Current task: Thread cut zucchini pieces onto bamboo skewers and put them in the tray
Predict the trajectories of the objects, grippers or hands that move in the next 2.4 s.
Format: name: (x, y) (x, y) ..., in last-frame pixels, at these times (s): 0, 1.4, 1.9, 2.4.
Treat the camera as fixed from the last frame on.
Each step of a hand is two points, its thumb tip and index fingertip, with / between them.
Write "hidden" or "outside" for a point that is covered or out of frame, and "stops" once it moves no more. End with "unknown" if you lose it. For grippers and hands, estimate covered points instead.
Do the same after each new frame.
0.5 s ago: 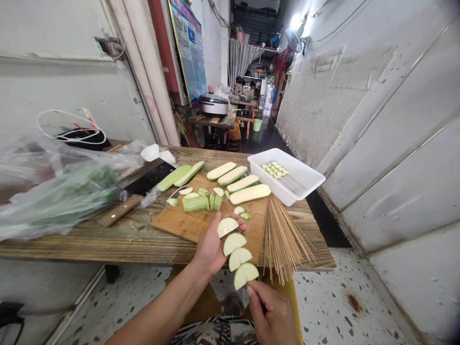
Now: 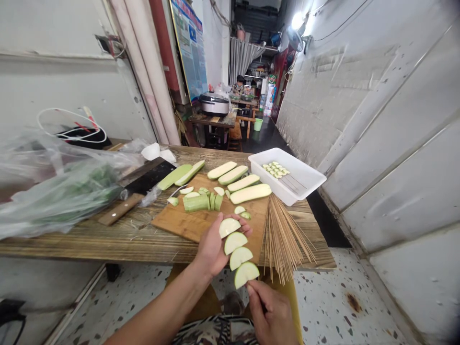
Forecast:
skewer with four zucchini slices: (238, 252) (287, 170) (280, 166) (279, 167)
right hand: (251, 291)/(243, 292) (294, 184)/(296, 179) (286, 171)/(288, 167) (297, 221)/(301, 218)

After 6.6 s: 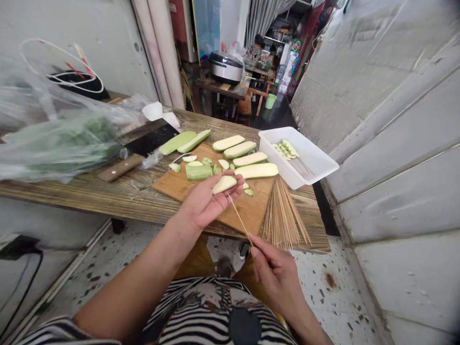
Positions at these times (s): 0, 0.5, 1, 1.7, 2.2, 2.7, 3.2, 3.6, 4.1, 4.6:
half-moon zucchini slice: (224, 184) (229, 187) (228, 186) (231, 189) (230, 186) (230, 188) (229, 189) (228, 189) (231, 191) (234, 195)
left hand: (226, 175)/(234, 173) (231, 176)/(238, 176) (227, 175)/(237, 175) (231, 179)/(242, 178) (232, 177)/(242, 175) (232, 180)/(240, 177) (230, 180)/(240, 177) (230, 181)/(239, 177) (233, 183)/(243, 180) (236, 187)/(247, 186)
right hand: (253, 253)/(244, 235) (253, 250)/(244, 234) (252, 250)/(244, 233) (252, 250)/(243, 235) (240, 220)/(234, 198) (243, 224)/(234, 201) (242, 226)/(234, 202) (242, 227)/(233, 202) (243, 226)/(235, 204) (244, 223)/(233, 211)

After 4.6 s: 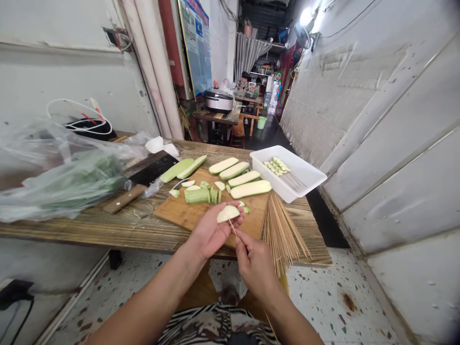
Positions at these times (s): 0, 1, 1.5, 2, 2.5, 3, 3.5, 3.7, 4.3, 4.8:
bamboo skewer: (241, 246) (240, 243) (239, 244) (240, 244) (241, 244) (242, 246) (236, 247) (236, 247) (249, 240) (254, 237)
half-moon zucchini slice: (228, 214) (230, 212) (230, 212) (230, 212) (232, 213) (235, 218) (226, 214) (228, 214) (247, 232) (254, 233)
left hand: (230, 205)/(239, 204) (230, 202)/(241, 203) (230, 202)/(241, 204) (225, 199)/(243, 203) (231, 204)/(241, 204) (234, 207)/(243, 210) (222, 201)/(234, 202) (228, 204)/(234, 205) (244, 220)/(252, 223) (220, 203)/(225, 188)
right hand: (239, 240)/(228, 229) (236, 231)/(227, 234) (236, 230)/(227, 236) (237, 229)/(228, 235) (238, 231)/(230, 240) (237, 229)/(228, 237) (240, 256)/(233, 247) (245, 263)/(232, 265) (248, 246)/(238, 251) (258, 244)/(249, 248)

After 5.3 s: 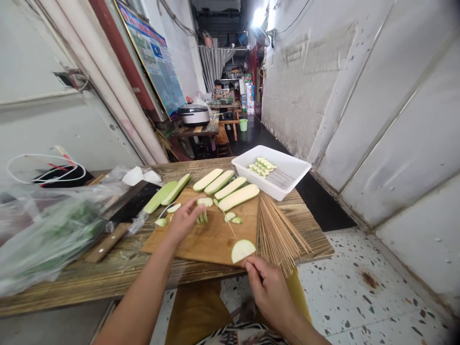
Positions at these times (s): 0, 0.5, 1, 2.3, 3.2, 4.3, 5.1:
bamboo skewer: (244, 255) (222, 268) (220, 271) (217, 271) (217, 272) (221, 269) (223, 266)
half-moon zucchini slice: (243, 251) (223, 270) (222, 273) (219, 272) (219, 273) (222, 271) (224, 267)
half-moon zucchini slice: (205, 202) (195, 221) (192, 220) (189, 219) (189, 220) (200, 222) (203, 221)
left hand: (205, 206)/(207, 197) (189, 217)/(201, 210) (184, 216)/(197, 209) (181, 215)/(193, 208) (188, 212)/(195, 207) (195, 213)/(204, 211) (200, 211)/(209, 209)
right hand: (250, 264)/(242, 274) (231, 287)/(224, 295) (229, 288)/(223, 300) (226, 289)/(219, 298) (230, 290)/(220, 298) (230, 289)/(222, 302) (233, 283)/(220, 287)

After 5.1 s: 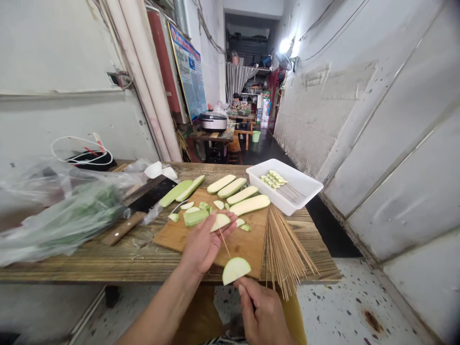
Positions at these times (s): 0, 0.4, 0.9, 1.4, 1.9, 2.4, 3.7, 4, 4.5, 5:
bamboo skewer: (235, 269) (236, 268) (235, 267) (235, 268) (242, 257) (245, 251) (231, 266) (229, 271) (227, 274) (227, 276)
half-moon zucchini slice: (236, 270) (237, 269) (236, 269) (236, 269) (241, 257) (244, 250) (233, 270) (231, 275) (230, 280) (230, 281)
half-moon zucchini slice: (220, 222) (224, 222) (225, 224) (225, 226) (240, 238) (238, 233) (225, 252) (223, 257) (221, 262) (220, 263)
half-moon zucchini slice: hidden hidden hidden hidden hidden hidden (208, 218) (207, 219) (204, 225) (202, 226)
left hand: (218, 212)/(227, 212) (221, 212)/(228, 213) (224, 215)/(229, 215) (226, 218)/(232, 219) (238, 227)/(244, 230) (220, 215)/(233, 213) (199, 214)/(215, 208) (201, 215)/(213, 204) (196, 213)/(212, 212) (193, 213)/(210, 213)
right hand: (244, 288)/(230, 290) (244, 287)/(231, 292) (243, 287)/(230, 292) (242, 285)/(232, 298) (246, 273)/(236, 283) (251, 265)/(241, 267) (241, 288)/(231, 296) (238, 293)/(229, 303) (238, 298)/(230, 305) (238, 300)/(228, 308)

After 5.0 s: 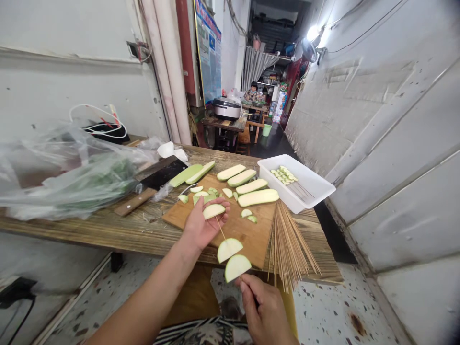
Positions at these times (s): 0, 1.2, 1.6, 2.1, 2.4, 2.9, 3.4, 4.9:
half-moon zucchini slice: (213, 211) (216, 212) (218, 213) (222, 215) (222, 215) (215, 212) (216, 213) (223, 219)
left hand: (205, 197)/(222, 199) (209, 198)/(226, 201) (215, 200)/(229, 202) (220, 201)/(234, 205) (220, 203)/(234, 206) (209, 200)/(224, 201) (210, 201)/(225, 202) (219, 204)/(234, 207)

